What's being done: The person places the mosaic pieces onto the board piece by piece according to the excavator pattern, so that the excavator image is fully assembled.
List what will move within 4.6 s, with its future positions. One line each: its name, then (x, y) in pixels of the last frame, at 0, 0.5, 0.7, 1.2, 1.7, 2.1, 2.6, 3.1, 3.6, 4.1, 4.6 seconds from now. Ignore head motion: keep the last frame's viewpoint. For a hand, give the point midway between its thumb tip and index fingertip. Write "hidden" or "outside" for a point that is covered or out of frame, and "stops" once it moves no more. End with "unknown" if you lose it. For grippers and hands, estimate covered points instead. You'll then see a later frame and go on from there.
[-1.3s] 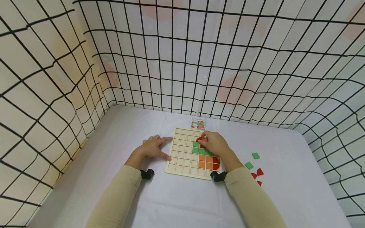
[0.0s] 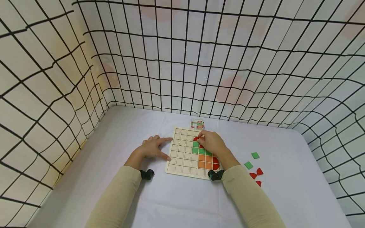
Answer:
red quarter-circle piece: (225, 178) (225, 178) (225, 178) (225, 178) (225, 178) (225, 178) (226, 178) (226, 174) (227, 170) stops
right hand: (200, 139) (200, 139) (203, 138) (218, 140) (234, 150) (230, 168) (227, 177) (227, 175) (227, 171) (230, 172) (230, 171)

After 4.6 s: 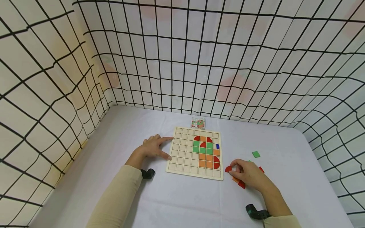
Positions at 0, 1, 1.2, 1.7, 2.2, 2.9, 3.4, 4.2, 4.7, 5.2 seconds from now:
red quarter-circle piece: (228, 169) (204, 156) (200, 156) (195, 156) stops
right hand: (231, 170) (208, 158) (203, 157) (199, 157) (199, 157) (227, 157) (251, 164) (263, 170) (263, 171) (259, 168)

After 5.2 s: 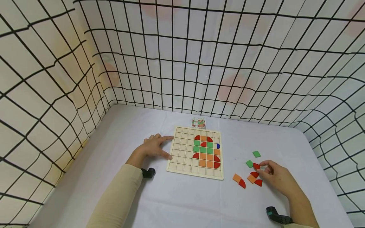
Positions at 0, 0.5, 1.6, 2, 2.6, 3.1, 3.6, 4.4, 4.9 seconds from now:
red quarter-circle piece: (256, 167) (246, 165) (223, 164) (213, 164) (198, 164) stops
right hand: (259, 168) (250, 168) (226, 167) (217, 166) (201, 167) (199, 164) (199, 164) (224, 154) (247, 154)

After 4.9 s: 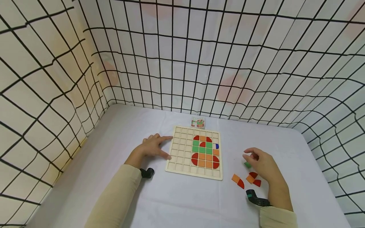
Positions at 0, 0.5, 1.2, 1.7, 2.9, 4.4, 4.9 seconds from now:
orange square piece: (236, 179) (236, 179) (235, 178) (234, 173) (232, 166) (194, 145) (190, 142)
right hand: (246, 154) (252, 162) (238, 179) (237, 174) (237, 169) (198, 146) (194, 142)

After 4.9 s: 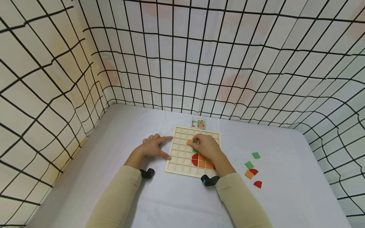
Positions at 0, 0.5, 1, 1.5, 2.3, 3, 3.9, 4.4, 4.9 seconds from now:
right hand: (194, 143) (193, 143) (194, 144) (213, 143) (249, 149) (261, 155) (258, 156) stops

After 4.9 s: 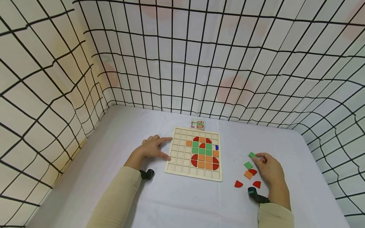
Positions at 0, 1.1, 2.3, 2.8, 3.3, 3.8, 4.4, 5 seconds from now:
green square piece: (252, 155) (232, 151) (195, 144) (186, 144) (182, 142) stops
right hand: (257, 157) (236, 151) (199, 145) (189, 144) (186, 142) (185, 142) (195, 144) (219, 148)

